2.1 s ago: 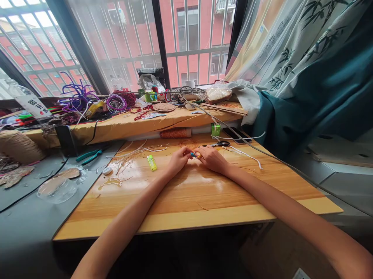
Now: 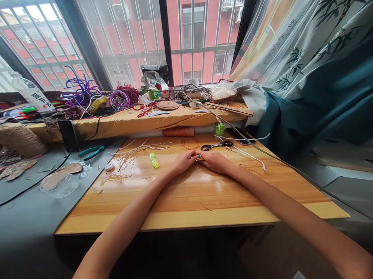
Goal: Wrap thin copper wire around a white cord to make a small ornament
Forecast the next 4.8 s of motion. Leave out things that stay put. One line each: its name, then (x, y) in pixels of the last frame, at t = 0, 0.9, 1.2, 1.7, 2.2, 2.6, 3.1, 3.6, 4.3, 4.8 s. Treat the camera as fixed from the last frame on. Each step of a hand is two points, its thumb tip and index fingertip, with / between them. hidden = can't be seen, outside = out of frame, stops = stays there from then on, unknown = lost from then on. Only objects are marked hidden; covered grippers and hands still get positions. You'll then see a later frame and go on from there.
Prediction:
left hand: (197, 157)/(197, 159) (197, 155)/(196, 159) (197, 154)/(197, 158) (196, 153)/(197, 155) (197, 153)/(197, 156) (197, 155)/(197, 154) (198, 155)/(198, 150) (195, 153)/(197, 150) (197, 155)/(196, 153) (198, 154)/(196, 155)
right hand: (199, 160)/(195, 156) (197, 162)/(198, 157) (196, 165)/(196, 155) (195, 165)/(194, 151) (199, 154)/(199, 156) stops

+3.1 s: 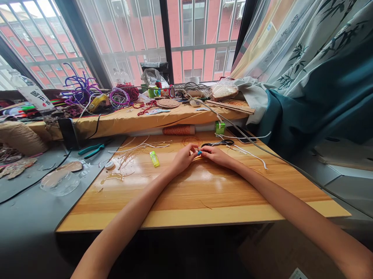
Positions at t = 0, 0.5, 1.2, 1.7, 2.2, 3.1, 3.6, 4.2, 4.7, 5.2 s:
small clear plastic container: (65, 184) (65, 184) (65, 184) (65, 184) (65, 184) (65, 184) (94, 164) (121, 144) (161, 135) (161, 134)
left hand: (198, 153)/(199, 149) (196, 151)/(197, 148) (198, 153)/(197, 151) (199, 152)/(197, 154) (199, 154)/(197, 154) (150, 155)/(149, 155) unknown
right hand: (200, 153)/(198, 155) (200, 153)/(197, 154) (202, 151)/(199, 152) (200, 151)/(199, 154) (201, 151)/(200, 156) (201, 152)/(198, 156) (201, 154)/(198, 156) (201, 155)/(198, 157) (201, 155)/(198, 157) (234, 139)/(232, 140)

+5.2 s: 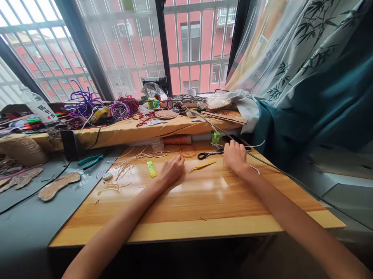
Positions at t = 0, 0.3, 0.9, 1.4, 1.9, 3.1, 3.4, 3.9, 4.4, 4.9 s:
white cord: (240, 146) (241, 148) (200, 155) (188, 161) (189, 159) (198, 159) (193, 155) (185, 158) (202, 182) (194, 182)
left hand: (179, 163)/(180, 164) (181, 163)/(180, 164) (186, 165)/(188, 162) (188, 172)/(190, 169) (186, 167)/(192, 161) (191, 173)/(191, 172) (193, 161)/(193, 157) (181, 152)/(179, 147) (196, 167)/(194, 151) (190, 160)/(194, 160)
right hand: (227, 148)/(226, 149) (230, 151)/(229, 151) (197, 164)/(195, 163) (190, 180)/(189, 180) (193, 163)/(194, 166) (196, 155)/(197, 161) (194, 162)/(192, 163) (196, 166)/(190, 167) (194, 161)/(191, 161) (195, 163)/(189, 161)

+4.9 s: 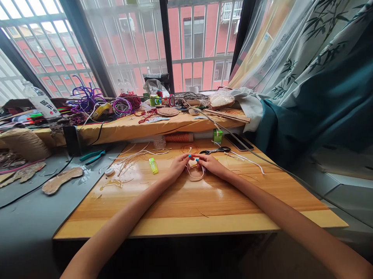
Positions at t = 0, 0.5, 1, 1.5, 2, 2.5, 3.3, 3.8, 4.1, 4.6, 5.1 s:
white cord: (196, 180) (197, 183) (208, 182) (205, 182) (207, 169) (211, 170) (208, 171) (207, 173) (212, 174) stops
right hand: (197, 161)/(191, 158) (198, 160)/(193, 157) (198, 160)/(193, 158) (196, 160)/(192, 158) (195, 160)/(193, 161) (196, 161)/(194, 161) (196, 163)/(195, 158) (193, 162)/(194, 164) (193, 165)/(195, 169) (195, 162)/(197, 169) (195, 161)/(195, 167)

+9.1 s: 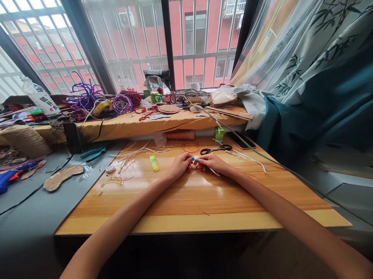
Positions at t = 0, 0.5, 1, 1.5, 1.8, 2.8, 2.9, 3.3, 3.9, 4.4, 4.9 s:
white cord: (212, 170) (211, 171) (210, 171) (209, 170) (209, 170) (206, 171) (206, 171) (201, 170) (195, 164) (201, 157) (208, 151)
left hand: (193, 158)/(193, 162) (194, 158)/(194, 160) (196, 159)/(196, 161) (194, 159)/(194, 159) (195, 158)/(194, 159) (202, 163)/(201, 166) (200, 164)/(200, 167) (198, 164)/(198, 165) (195, 166)/(200, 166) (198, 166)/(201, 168) (199, 163)/(202, 166)
right hand: (196, 161)/(198, 167) (198, 161)/(197, 167) (196, 162)/(193, 163) (196, 162)/(193, 165) (196, 162)/(192, 164) (197, 158)/(193, 159) (196, 159)/(191, 160) (196, 158)/(191, 160) (198, 155)/(198, 159) (203, 151)/(202, 154) (208, 147)/(208, 151)

